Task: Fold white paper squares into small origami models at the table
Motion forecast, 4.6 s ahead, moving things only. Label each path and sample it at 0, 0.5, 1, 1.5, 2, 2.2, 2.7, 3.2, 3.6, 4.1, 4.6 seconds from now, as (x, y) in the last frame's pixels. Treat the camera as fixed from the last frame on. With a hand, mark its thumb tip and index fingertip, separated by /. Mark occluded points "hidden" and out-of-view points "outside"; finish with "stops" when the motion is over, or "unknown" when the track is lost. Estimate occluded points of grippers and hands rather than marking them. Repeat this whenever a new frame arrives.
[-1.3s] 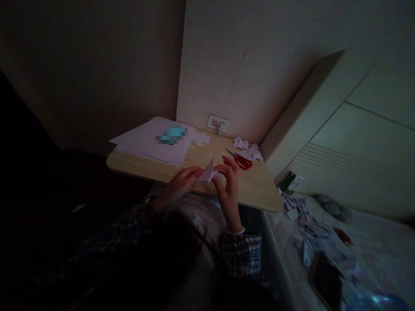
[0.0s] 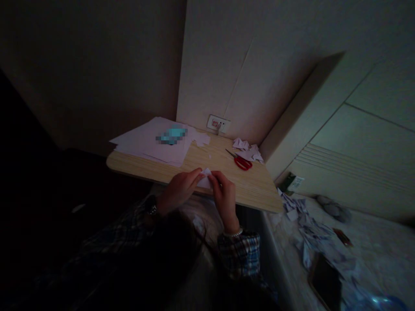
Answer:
left hand: (202, 176)/(203, 179) (204, 184)/(206, 183) (204, 187)/(207, 185) (204, 179)/(205, 184) (201, 172)/(197, 182) (202, 173)/(197, 183) (200, 172)/(200, 180) (201, 174)/(198, 183) (202, 176)/(201, 184) (201, 175)/(200, 182) (198, 170)/(198, 178)
right hand: (209, 176)/(204, 178) (205, 179)/(208, 185) (206, 179)/(209, 188) (211, 177)/(211, 187) (220, 173)/(217, 185) (219, 173)/(216, 186) (211, 176)/(211, 181) (212, 175)/(212, 182) (202, 179)/(210, 184) (207, 177)/(210, 185) (213, 174)/(211, 182)

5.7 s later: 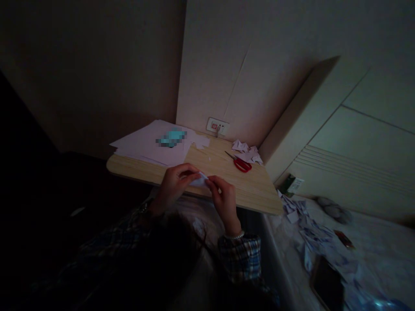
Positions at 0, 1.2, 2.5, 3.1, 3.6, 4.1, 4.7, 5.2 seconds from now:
folded white origami paper: (200, 180) (209, 175) (206, 177) (207, 178) (208, 176) (210, 176) (210, 175) (208, 172)
left hand: (201, 175)/(199, 176) (208, 181)/(208, 170) (208, 179)/(211, 174) (209, 184)/(209, 171) (209, 187)/(208, 170) (208, 186)/(207, 170) (206, 183)/(204, 168) (205, 180)/(197, 163)
right hand: (206, 180)/(201, 184) (209, 178)/(215, 171) (213, 175)/(216, 170) (219, 174)/(211, 172) (209, 177)/(211, 170) (210, 177)/(211, 172) (220, 175)/(219, 169) (220, 173)/(217, 170)

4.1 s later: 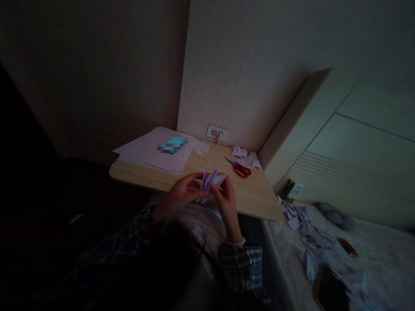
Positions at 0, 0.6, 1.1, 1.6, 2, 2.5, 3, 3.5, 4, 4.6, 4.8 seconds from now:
folded white origami paper: (211, 183) (210, 182) (209, 179) (206, 179) (206, 180) (205, 183) (201, 180) (207, 182) (209, 180) (206, 183) (204, 183)
left hand: (209, 193)/(208, 177) (207, 189)/(205, 175) (205, 187)/(198, 170) (206, 190)/(200, 171) (202, 179)/(200, 168) (205, 187)/(201, 173) (200, 178)/(197, 175) (198, 174)/(197, 177) (201, 176)/(198, 176) (200, 180)/(196, 181) (197, 177)/(194, 178)
right hand: (210, 184)/(211, 179) (220, 182)/(219, 176) (220, 180)/(217, 177) (213, 183)/(214, 179) (215, 182)/(214, 185) (211, 184)/(212, 187) (213, 181)/(210, 192) (218, 181)/(214, 191) (221, 179)/(216, 189) (214, 182)/(214, 187) (212, 182)/(213, 189)

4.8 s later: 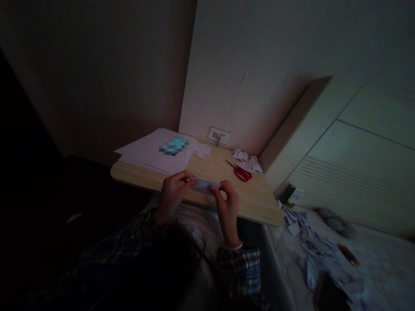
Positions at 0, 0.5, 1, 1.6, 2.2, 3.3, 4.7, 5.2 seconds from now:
folded white origami paper: (205, 186) (204, 178) (204, 177) (212, 177) (211, 177) (208, 178) (203, 179) (201, 180)
left hand: (198, 180)/(195, 181) (204, 185)/(202, 181) (200, 179)/(196, 170) (205, 186)/(207, 173) (199, 174)/(206, 168) (196, 175)/(204, 171) (205, 182)/(202, 179) (194, 174)/(196, 175)
right hand: (212, 185)/(213, 192) (211, 186)/(223, 171) (215, 185)/(217, 176) (218, 186)/(220, 179) (215, 187)/(218, 180) (220, 186)/(215, 181) (216, 187)/(214, 183) (216, 188)/(215, 179)

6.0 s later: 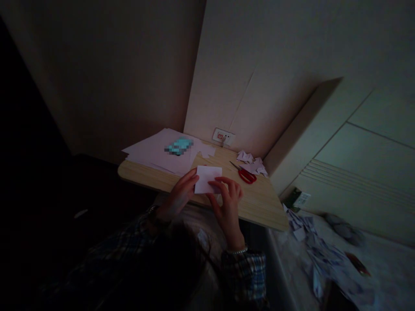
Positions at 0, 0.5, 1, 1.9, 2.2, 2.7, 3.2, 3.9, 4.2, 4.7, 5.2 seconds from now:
folded white origami paper: (207, 179) (212, 178) (212, 179) (212, 178) (211, 183) (210, 181) (210, 186) (207, 188) (208, 193) stops
left hand: (201, 175)/(207, 169) (204, 177)/(207, 167) (208, 180)/(209, 171) (206, 179)/(208, 171) (206, 185)/(208, 173) (205, 182)/(208, 172) (212, 186)/(211, 185) (201, 175)/(205, 183) (208, 180)/(204, 190) (205, 178)/(205, 183) (202, 177)/(202, 182)
right hand: (208, 193)/(210, 183) (218, 190)/(212, 189) (221, 190)/(216, 190) (215, 191)/(214, 182) (222, 187)/(226, 174) (222, 188)/(227, 178) (220, 190)/(215, 187) (217, 195)/(210, 181) (220, 191)/(214, 182) (219, 196)/(212, 184) (218, 198)/(209, 184)

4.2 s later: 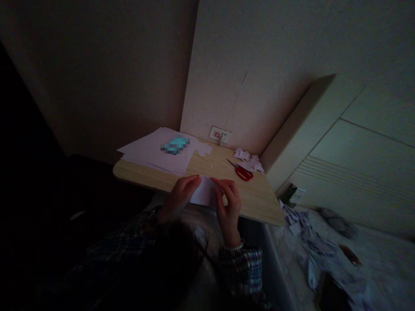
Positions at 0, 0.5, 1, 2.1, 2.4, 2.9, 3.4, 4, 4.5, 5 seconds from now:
folded white origami paper: (204, 191) (202, 194) (201, 191) (206, 188) (203, 186) (204, 189) (209, 182) (208, 183) (211, 189) (212, 189)
left hand: (204, 179)/(200, 188) (201, 177)/(202, 181) (198, 175)/(199, 180) (208, 182)/(206, 182) (207, 182)/(204, 180) (207, 187)/(205, 171) (209, 190)/(205, 178) (208, 190)/(201, 176) (210, 195)/(209, 174) (211, 196)/(208, 171)
right hand: (216, 189)/(210, 180) (215, 194)/(208, 182) (215, 196)/(205, 183) (213, 187)/(216, 185) (209, 188)/(212, 185) (208, 189)/(211, 184) (217, 184)/(220, 190) (212, 187)/(218, 192) (223, 183)/(220, 188) (225, 184)/(223, 192)

